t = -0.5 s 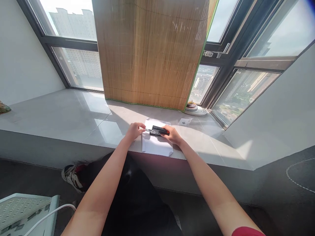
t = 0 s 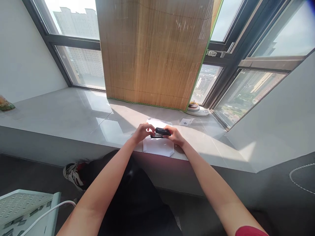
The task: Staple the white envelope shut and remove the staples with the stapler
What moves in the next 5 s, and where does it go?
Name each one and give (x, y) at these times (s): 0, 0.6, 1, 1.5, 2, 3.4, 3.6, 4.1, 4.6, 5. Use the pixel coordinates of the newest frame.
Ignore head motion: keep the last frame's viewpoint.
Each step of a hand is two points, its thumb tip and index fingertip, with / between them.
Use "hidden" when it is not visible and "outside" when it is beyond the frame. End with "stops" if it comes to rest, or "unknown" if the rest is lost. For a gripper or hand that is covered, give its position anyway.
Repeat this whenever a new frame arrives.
black stapler: (161, 133) (183, 124) (179, 125) (174, 125) (174, 125) (173, 126) (172, 125) (174, 126) (176, 125) (165, 127)
left hand: (154, 134)/(154, 133) (148, 130)/(148, 127) (141, 131)/(147, 130) (143, 128)/(145, 127) (144, 129)/(146, 127) (146, 131)/(148, 128) stops
right hand: (163, 136)/(162, 133) (185, 128)/(185, 123) (182, 129)/(180, 122) (176, 127)/(174, 121) (175, 126)/(172, 120) (175, 126)/(169, 121) (175, 126)/(169, 121) (175, 129)/(168, 125) (179, 127)/(179, 124) (165, 131)/(169, 129)

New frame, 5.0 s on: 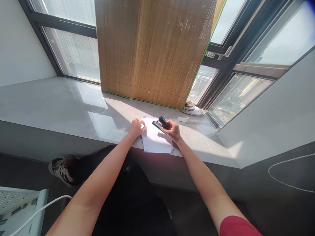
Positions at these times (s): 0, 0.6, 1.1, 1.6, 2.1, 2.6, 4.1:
black stapler: (162, 125) (159, 131) (159, 131) (169, 132) (184, 137) stops
white paper envelope: (157, 136) (157, 137) (157, 137) (168, 138) (182, 142) stops
left hand: (144, 127)/(145, 126) (141, 125)/(142, 125) (141, 123)/(141, 123) (140, 123)/(140, 124) (140, 122)/(140, 124) (140, 122)/(140, 124) (61, 115)/(63, 115)
right hand: (162, 128)/(166, 127) (183, 118)/(184, 126) (168, 122)/(165, 125) (170, 134)/(167, 130) (202, 127)/(202, 135) (187, 130)/(190, 132) (150, 118)/(156, 116)

